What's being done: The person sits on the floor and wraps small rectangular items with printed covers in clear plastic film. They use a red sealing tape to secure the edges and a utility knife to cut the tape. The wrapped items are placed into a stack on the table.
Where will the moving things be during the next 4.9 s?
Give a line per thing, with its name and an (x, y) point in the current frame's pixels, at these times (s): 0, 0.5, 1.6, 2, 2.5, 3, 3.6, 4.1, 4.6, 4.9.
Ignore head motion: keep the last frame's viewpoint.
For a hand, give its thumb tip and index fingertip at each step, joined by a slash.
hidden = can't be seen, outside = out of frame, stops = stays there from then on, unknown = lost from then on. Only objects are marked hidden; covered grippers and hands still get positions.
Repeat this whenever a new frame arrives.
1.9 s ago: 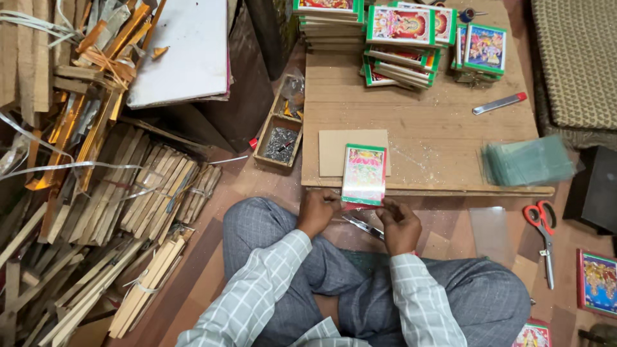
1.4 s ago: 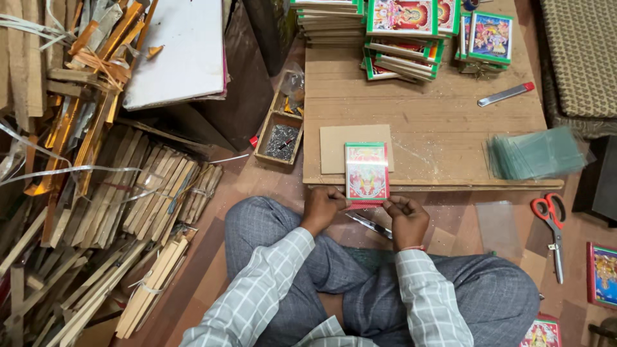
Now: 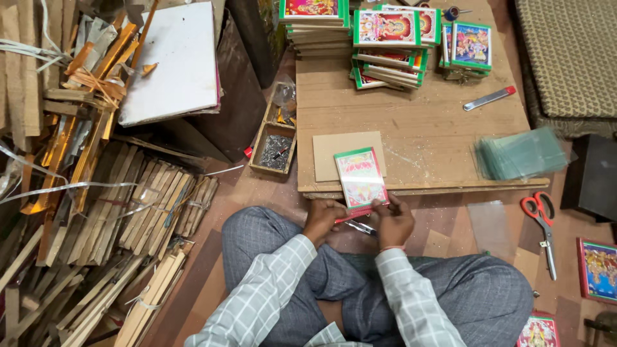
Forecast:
small framed deity picture: (361, 179) (367, 182) (377, 160) (379, 162) (381, 160) (378, 157) (377, 154) (374, 149) (374, 155) (374, 156)
red tape roll: hidden (348, 227) hidden hidden (402, 168) (402, 168) (411, 151) (407, 142) (409, 153) (409, 155)
black and silver utility knife with red end: (363, 227) (363, 227) (363, 227) (363, 227) (363, 227) (363, 227) (363, 227) (361, 228) (398, 184) (396, 184)
left hand: (346, 211)/(346, 213) (355, 216)/(357, 216) (374, 153)/(373, 148) (381, 155)/(376, 152) (383, 148)/(377, 148) (369, 145)/(371, 146) (363, 138)/(366, 140) (362, 130)/(362, 131) (363, 139)/(364, 141) (363, 141)/(365, 144)
right hand: (376, 201)/(387, 193) (362, 209)/(365, 211) (392, 164)/(395, 156) (393, 156)/(395, 156) (393, 150)/(396, 145) (393, 146)/(395, 151) (398, 181)/(404, 174) (369, 233)/(372, 228) (399, 201)/(408, 178) (395, 197)/(404, 173)

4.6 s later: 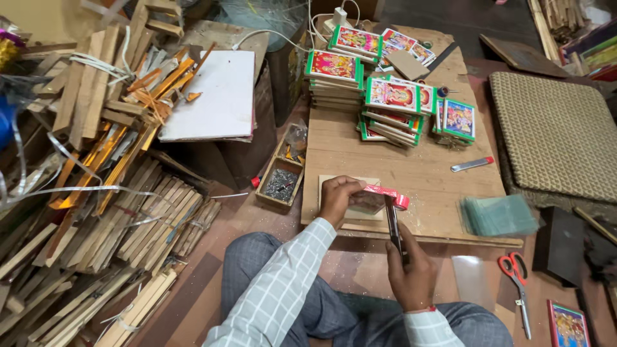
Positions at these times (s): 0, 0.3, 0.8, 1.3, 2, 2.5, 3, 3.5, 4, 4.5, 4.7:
black and silver utility knife with red end: (394, 227) (392, 228) (390, 224) (384, 228) (380, 219) (354, 277) (357, 281) stops
right hand: (392, 245)/(401, 224) (388, 241)/(397, 219) (388, 237)/(395, 217) (380, 240)/(387, 218) (379, 232)/(384, 213) (357, 277)/(362, 270) (383, 203)/(383, 190) (383, 195)/(384, 189) (380, 194)/(379, 187) stops

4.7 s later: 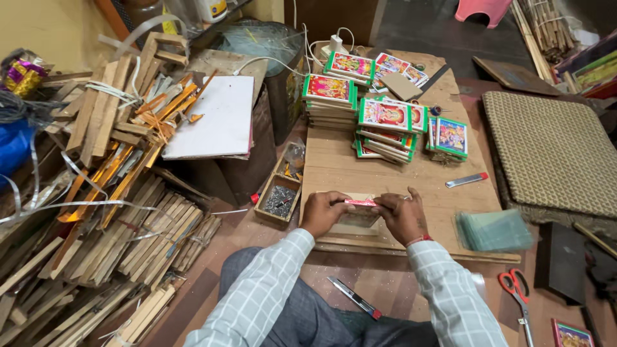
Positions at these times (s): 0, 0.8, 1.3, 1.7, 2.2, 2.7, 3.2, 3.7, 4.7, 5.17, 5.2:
small framed deity picture: (361, 211) (367, 209) (364, 208) (365, 215) (370, 214) (366, 214) (373, 215) (370, 217) (347, 238) stops
red tape roll: hidden (394, 211) (396, 214) (395, 215) hidden hidden hidden (391, 248) (368, 275) hidden hidden
left hand: (352, 207)/(349, 201) (363, 204)/(364, 199) (360, 207)/(374, 194) (361, 210)/(375, 198) (364, 207)/(368, 192) (364, 208)/(367, 191) (360, 211)/(370, 204) (357, 214)/(349, 203) (370, 291)/(370, 282) (332, 275)/(331, 274) (328, 271)/(325, 270)
right hand: (375, 209)/(377, 202) (348, 243)/(359, 242) (344, 248)/(357, 239) (344, 259)/(358, 240) (383, 214)/(384, 204) (379, 213)/(375, 205) (384, 213)/(382, 207) (395, 224)/(394, 225) (371, 250)/(370, 254) stops

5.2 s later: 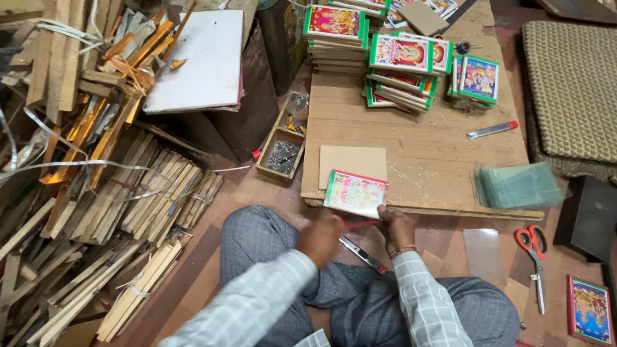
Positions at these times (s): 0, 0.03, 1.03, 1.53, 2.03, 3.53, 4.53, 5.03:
small framed deity picture: (356, 194) (356, 194) (364, 197) (364, 200) (362, 200) (365, 198) (367, 181) (375, 190)
left hand: (339, 231)/(339, 230) (335, 227)/(332, 226) (335, 215)/(329, 210) (335, 215)/(330, 213) (334, 215)/(329, 215) (335, 214)/(335, 214) (361, 176)/(357, 159) (368, 178)/(365, 177)
right hand: (382, 207)/(380, 209) (382, 207)/(381, 209) (389, 222)/(397, 212) (392, 223)/(398, 214) (393, 222)/(396, 212) (352, 212)/(366, 214) (378, 188)/(384, 186) (386, 189)/(388, 186)

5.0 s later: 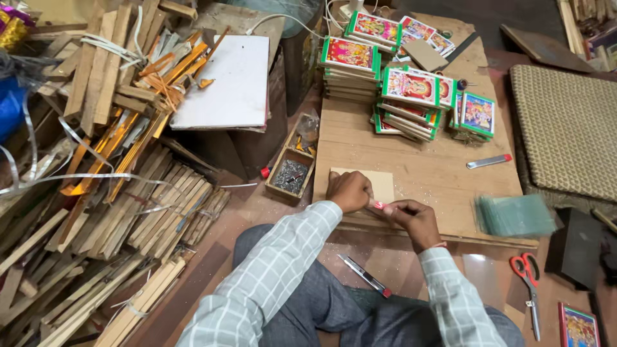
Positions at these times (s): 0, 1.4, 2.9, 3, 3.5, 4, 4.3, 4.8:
small framed deity picture: (377, 212) (368, 202) (366, 200) (362, 199) (374, 202) (363, 203) (362, 200) (376, 201)
red tape roll: hidden hidden hidden hidden (408, 205) (397, 206) (394, 206) (407, 202)
left hand: (371, 200)/(368, 199) (352, 191)/(350, 189) (355, 194)/(361, 191) (351, 189)/(355, 187) (353, 193)/(357, 181) (391, 205)/(392, 200) (387, 207)/(388, 200) (363, 194)/(364, 193)
right hand: (387, 212)/(389, 209) (396, 199)/(397, 201) (373, 199)/(372, 190) (373, 199)/(372, 190) (395, 206)/(406, 187) (406, 203)/(403, 196) (404, 202)/(402, 196) (401, 195)/(409, 186)

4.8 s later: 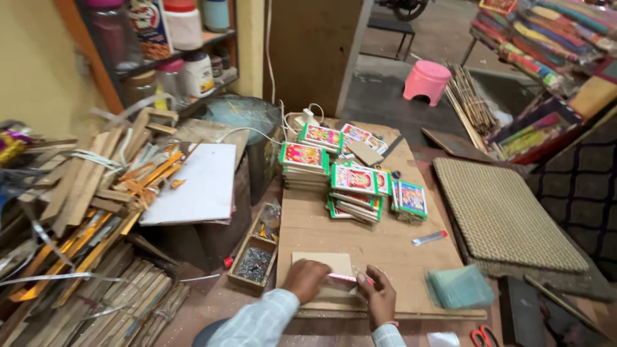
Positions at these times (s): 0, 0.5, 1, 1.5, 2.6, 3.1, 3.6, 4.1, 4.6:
small framed deity picture: (339, 284) (329, 280) (340, 298) (342, 301) (342, 300) (335, 295) (333, 296) stops
red tape roll: (369, 282) (359, 308) (347, 340) (347, 345) hidden hidden hidden hidden hidden
left hand: (326, 278)/(327, 277) (315, 267)/(311, 261) outside/(338, 342) outside (321, 335)/(317, 328) (315, 329)/(313, 324) (317, 325)/(314, 329) stops
right hand: (362, 276)/(369, 266) (362, 286)/(356, 279) (357, 319)/(353, 318) (356, 325)/(353, 326) (361, 329)/(362, 328) (357, 336)/(361, 323) (354, 331)/(356, 325) (354, 331)/(356, 324) (333, 326)/(355, 318)

